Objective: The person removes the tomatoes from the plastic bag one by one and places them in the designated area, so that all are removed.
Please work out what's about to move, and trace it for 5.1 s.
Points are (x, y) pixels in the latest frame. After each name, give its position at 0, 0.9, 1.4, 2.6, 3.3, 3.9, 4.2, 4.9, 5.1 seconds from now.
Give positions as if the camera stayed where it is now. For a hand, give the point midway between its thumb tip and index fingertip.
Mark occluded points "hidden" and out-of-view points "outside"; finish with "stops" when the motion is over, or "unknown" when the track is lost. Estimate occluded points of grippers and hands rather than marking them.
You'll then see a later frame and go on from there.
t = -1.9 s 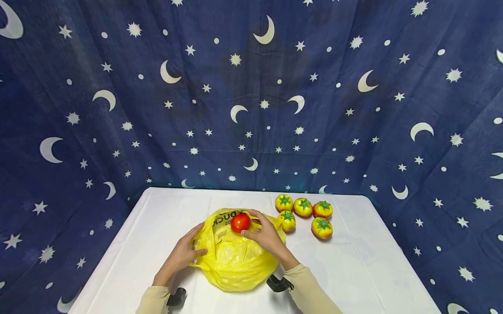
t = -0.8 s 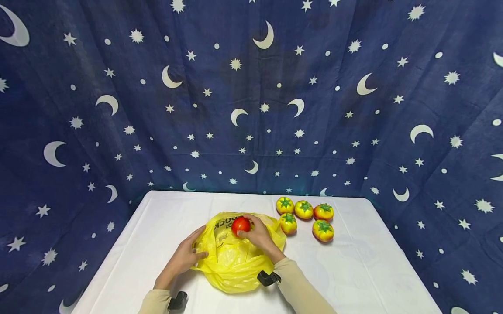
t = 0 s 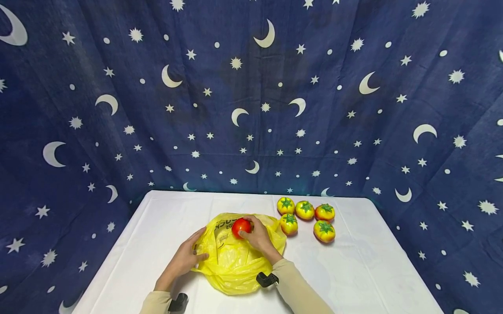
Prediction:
red and yellow tomato: (242, 229) (241, 227) (241, 224) (256, 220) (269, 223) (283, 223) (288, 223) (296, 223) (298, 223)
right hand: (243, 227) (242, 225) (243, 223) (256, 219) (270, 222) (283, 221) (288, 222) (300, 216) (302, 217)

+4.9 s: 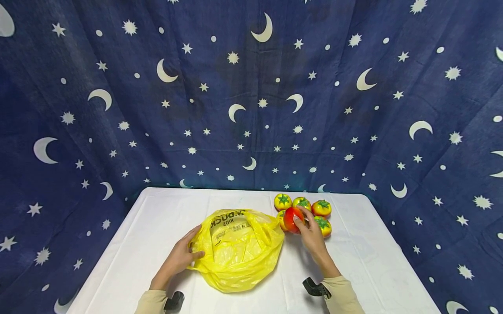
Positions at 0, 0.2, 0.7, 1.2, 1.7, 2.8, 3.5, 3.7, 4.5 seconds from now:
red and yellow tomato: (293, 220) (296, 220) (303, 216) (309, 214) (310, 214) (306, 214) stops
right hand: (297, 212) (299, 214) (305, 211) (309, 212) (310, 211) (306, 213) stops

